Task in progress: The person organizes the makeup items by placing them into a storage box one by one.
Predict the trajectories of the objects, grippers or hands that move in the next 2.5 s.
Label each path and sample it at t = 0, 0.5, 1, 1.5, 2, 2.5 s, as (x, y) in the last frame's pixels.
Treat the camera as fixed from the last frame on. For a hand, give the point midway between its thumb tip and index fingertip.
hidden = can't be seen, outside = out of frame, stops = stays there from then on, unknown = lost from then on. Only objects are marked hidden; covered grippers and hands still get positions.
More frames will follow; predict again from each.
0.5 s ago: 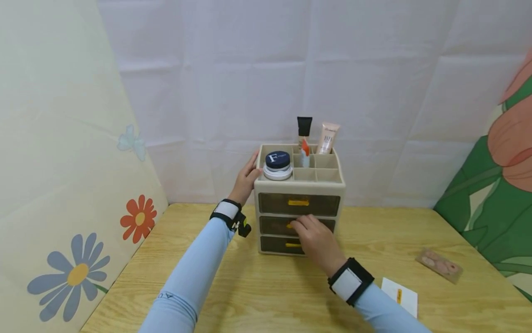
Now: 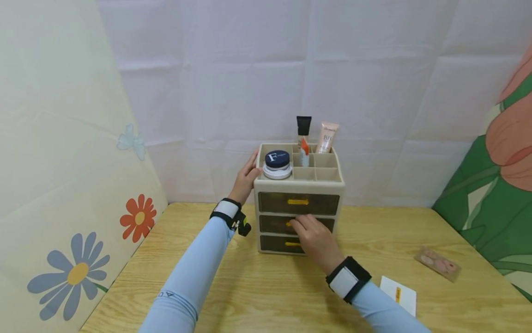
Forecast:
right hand: (307, 225) (307, 230) (306, 247) stops

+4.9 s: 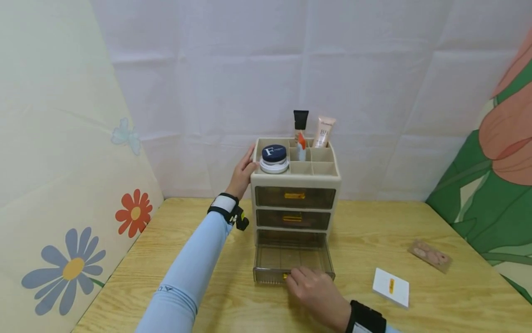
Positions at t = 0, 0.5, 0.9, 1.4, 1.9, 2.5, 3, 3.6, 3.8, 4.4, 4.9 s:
white square compact with gold label: (391, 287) (391, 287) (391, 287) (391, 287) (388, 284) (386, 283) (380, 281) (355, 258) (343, 252) (306, 248) (285, 249)
right hand: (303, 282) (311, 279) (344, 261) (375, 269) (387, 284) (388, 285) (383, 281) (359, 261) (346, 254) (312, 250) (291, 252)

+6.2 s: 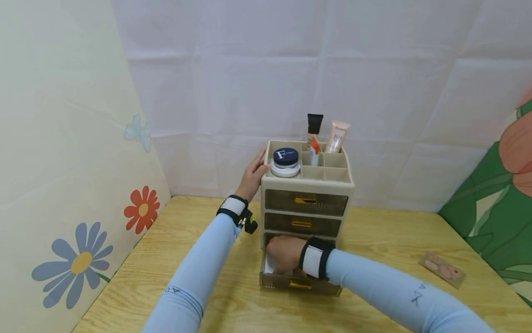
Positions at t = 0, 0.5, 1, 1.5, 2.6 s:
right hand: (285, 268) (285, 267) (283, 268) (285, 255) unknown

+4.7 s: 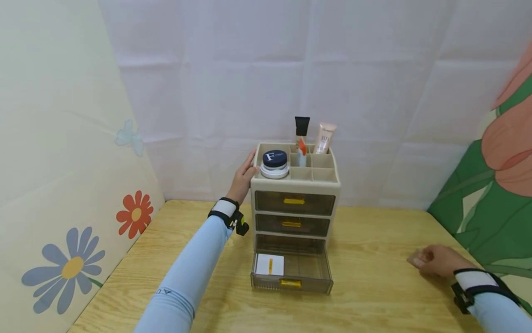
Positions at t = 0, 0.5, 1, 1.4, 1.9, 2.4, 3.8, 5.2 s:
pink eyeshadow palette: hidden (417, 246) (380, 229) (347, 232) (305, 244) (294, 251) (301, 266) (303, 263)

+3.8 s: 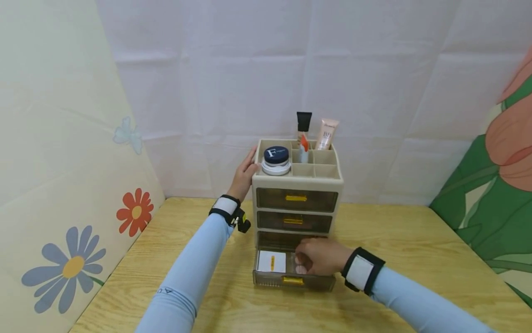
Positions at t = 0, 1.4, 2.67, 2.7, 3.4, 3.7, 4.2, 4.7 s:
translucent brown drawer with yellow handle: (293, 270) (293, 270) (294, 268) (294, 268) (294, 267) (294, 264) (294, 256) (293, 246)
right hand: (315, 268) (308, 251) (306, 285) (306, 285) (303, 281) (303, 276) (303, 265) (301, 250)

